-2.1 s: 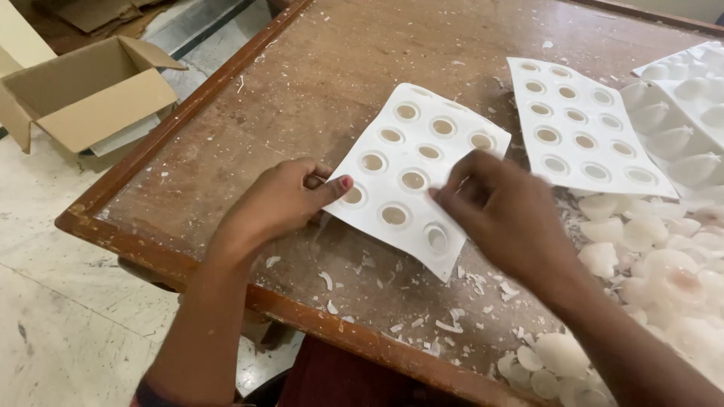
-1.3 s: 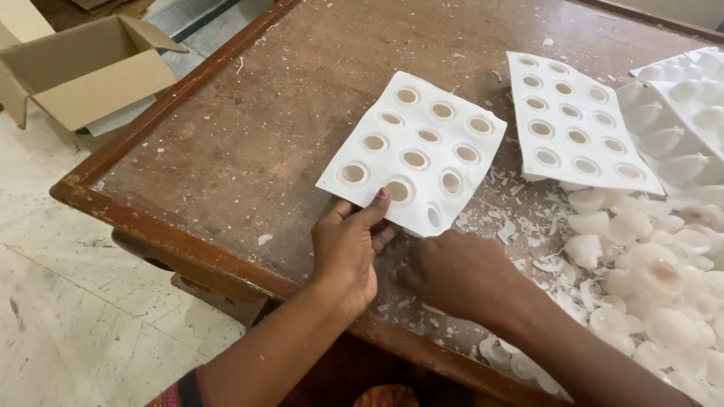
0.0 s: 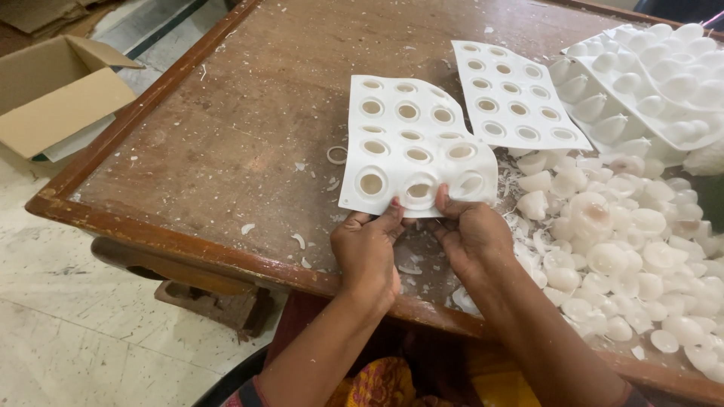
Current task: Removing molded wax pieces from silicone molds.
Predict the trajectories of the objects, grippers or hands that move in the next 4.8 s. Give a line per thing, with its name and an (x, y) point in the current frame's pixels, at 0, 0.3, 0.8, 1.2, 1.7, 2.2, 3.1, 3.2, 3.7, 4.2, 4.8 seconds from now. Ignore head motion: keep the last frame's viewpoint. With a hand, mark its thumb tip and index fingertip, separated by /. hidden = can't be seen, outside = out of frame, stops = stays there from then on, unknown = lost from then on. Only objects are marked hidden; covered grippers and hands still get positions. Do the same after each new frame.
white silicone mold with fifteen cavities: (414, 145) (412, 145) (410, 146) (411, 147) (411, 147) (412, 147) (408, 148) (406, 150) (400, 150) (402, 145) (411, 144)
cone-shaped white wax piece: (419, 190) (418, 189) (409, 190) (414, 193) (418, 193) (419, 188) (406, 184) (406, 189) (398, 189) (404, 187) (409, 191)
left hand: (399, 201)/(399, 197) (393, 204)/(387, 194) (390, 197)/(381, 187) (390, 207)/(379, 196) (398, 208)/(384, 190) (396, 209)/(394, 201) (401, 203)/(395, 207) (403, 206)/(394, 206) (385, 202)/(377, 192) (388, 205)/(370, 187) (389, 197)/(374, 178)
right hand: (440, 188)/(441, 179) (437, 191)/(439, 181) (431, 201)/(430, 190) (434, 204)/(432, 190) (431, 205)/(428, 192) (431, 198)/(427, 187) (422, 176)/(416, 173) (422, 177)/(416, 174) (422, 183)/(425, 179) (425, 186)/(414, 184) (432, 187)/(420, 181)

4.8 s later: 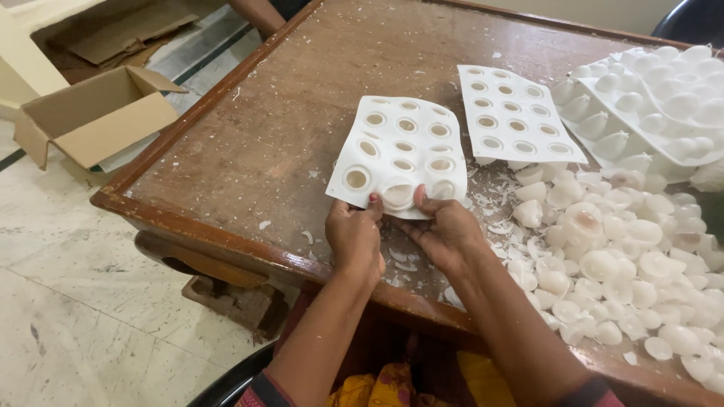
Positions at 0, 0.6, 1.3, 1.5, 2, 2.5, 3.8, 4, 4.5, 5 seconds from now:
white silicone mold with fifteen cavities: (402, 153) (406, 154) (411, 148) (412, 146) (416, 144) (414, 142) stops
cone-shaped white wax piece: (398, 193) (425, 156) hidden hidden hidden hidden hidden hidden hidden hidden
left hand: (381, 198)/(369, 181) (390, 191)/(387, 186) (389, 194)/(390, 192) (389, 193)/(389, 193) (394, 192)/(392, 193) (395, 192)/(389, 192) (385, 193)/(380, 189) (384, 191)/(380, 189) (383, 195)/(378, 190) (379, 196)/(375, 192)
right hand: (419, 191)/(413, 187) (433, 209)/(424, 203) (470, 164)/(461, 157) (458, 164)/(452, 158) (460, 172)/(452, 171) (491, 159)/(475, 161) (443, 143)/(419, 138) (472, 132)/(463, 144) (462, 134)/(437, 131) (482, 162)/(475, 172)

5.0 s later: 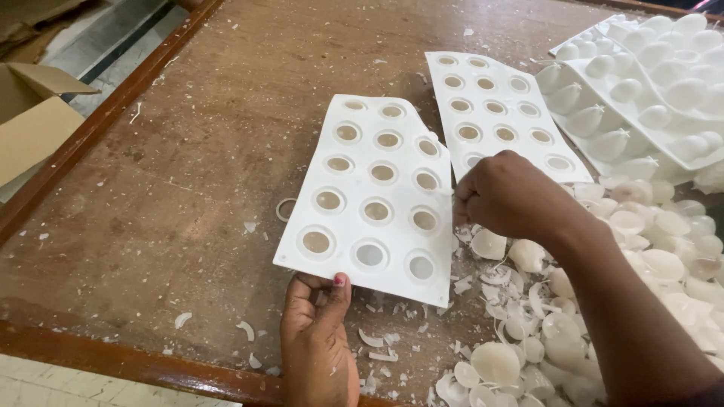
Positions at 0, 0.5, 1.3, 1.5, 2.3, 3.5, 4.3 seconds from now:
left hand: (340, 280)/(335, 271) (340, 279)/(335, 270) (341, 278)/(336, 279) (342, 277)/(337, 278) (340, 278)/(336, 270) (331, 252)/(322, 231) (331, 256)/(316, 249)
right hand: (472, 206)/(464, 217) (461, 181)/(449, 177) (462, 199)/(466, 199) (449, 195)/(419, 203) (404, 234)/(392, 236) (367, 246)/(359, 224) (384, 257)/(378, 244)

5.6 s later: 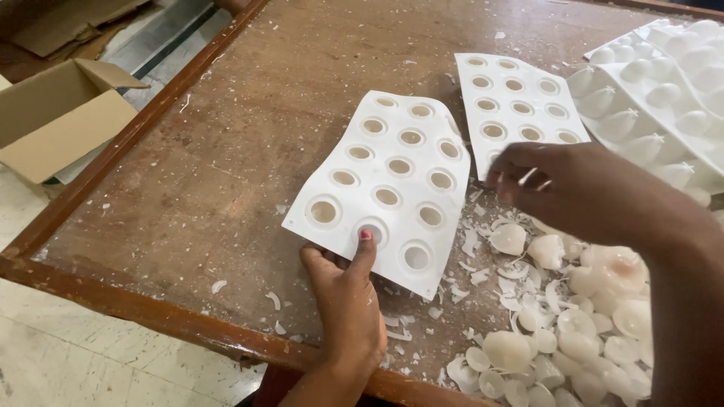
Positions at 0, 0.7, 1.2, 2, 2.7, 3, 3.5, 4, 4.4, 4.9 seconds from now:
white silicone mold with fifteen cavities: (391, 183) (377, 172) (352, 174) (349, 172) (339, 185) (322, 178) (313, 180) (318, 186) (319, 191) (315, 192)
cone-shaped white wax piece: hidden hidden (450, 141) (441, 150) (440, 185) (416, 212) (397, 225) (391, 236) (387, 245) (378, 250)
left hand: (366, 234)/(341, 233) (321, 194)/(301, 182) (290, 262)/(285, 284) (310, 243)/(282, 226) (267, 247)/(234, 228) (218, 177)/(206, 161) (330, 257)/(333, 241) (387, 275)/(374, 263) (367, 256)/(373, 262) (351, 257)/(364, 255)
right hand: (504, 192)/(496, 181) (428, 239)/(453, 254) (399, 237)/(417, 226) (390, 241)/(398, 250) (451, 192)/(441, 180) (432, 219)/(426, 207) (415, 224)/(410, 220) (414, 232)/(420, 234) (411, 240)/(422, 243) (404, 249)/(413, 251)

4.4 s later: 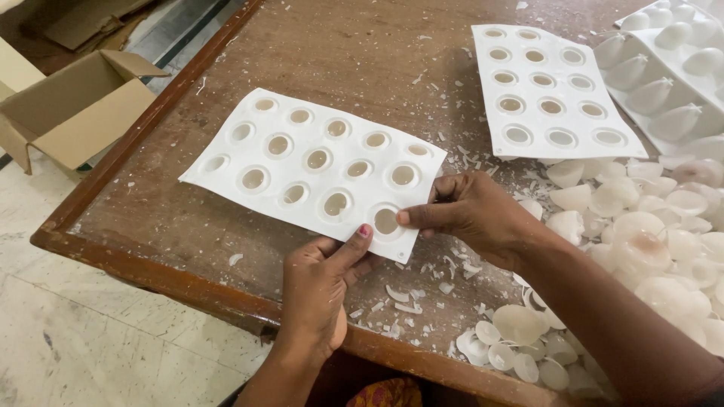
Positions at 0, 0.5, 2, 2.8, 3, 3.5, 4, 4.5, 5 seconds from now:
white silicone mold with fifteen cavities: (317, 167) (313, 169) (309, 170) (309, 169) (310, 172) (309, 177) (307, 164) (291, 150) (300, 149)
cone-shaped white wax piece: (386, 220) (376, 225) (376, 223) (375, 222) (373, 223) (371, 213) (372, 215) (365, 197) (367, 179)
left hand: (364, 231)/(372, 238) (349, 233)/(362, 231) (352, 238)/(346, 228) (379, 231)/(356, 224) (373, 230)/(358, 224) (352, 228)/(347, 240) (347, 212)/(337, 198) (344, 174)/(338, 170) (364, 191)/(342, 175)
right hand: (410, 216)/(422, 218) (403, 224)/(412, 226) (412, 221)/(400, 201) (393, 227)/(393, 227) (390, 230)/(391, 226) (409, 193)/(391, 224) (407, 229)/(424, 221) (384, 197)/(394, 179) (396, 171)/(413, 177)

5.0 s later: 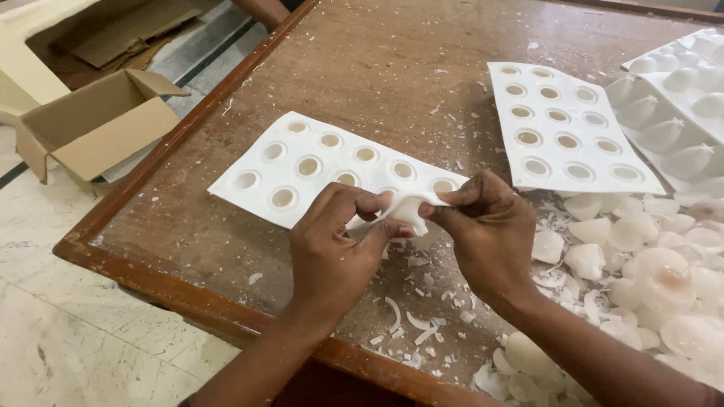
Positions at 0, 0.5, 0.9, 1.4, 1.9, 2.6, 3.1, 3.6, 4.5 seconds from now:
white silicone mold with fifteen cavities: (337, 177) (335, 181) (338, 194) (369, 210) (382, 211) (398, 217) (388, 203) (393, 170) (376, 250)
cone-shaped white wax piece: (405, 210) (405, 200) (426, 199) (512, 272) stops
left hand: (401, 221)/(380, 205) (392, 194)/(381, 201) (413, 212)/(399, 221) (451, 267)/(446, 259) (420, 127)/(408, 114) (527, 155)/(496, 142) (442, 158)/(434, 156) (450, 205)/(431, 214) (472, 312)/(468, 287)
right hand: (429, 203)/(446, 210) (410, 230)/(454, 238) (446, 214)/(476, 230) (493, 255)/(489, 218) (512, 280)/(477, 268) (503, 277)/(474, 268) (478, 255)/(499, 228) (512, 197)/(507, 194) (501, 316)/(502, 326)

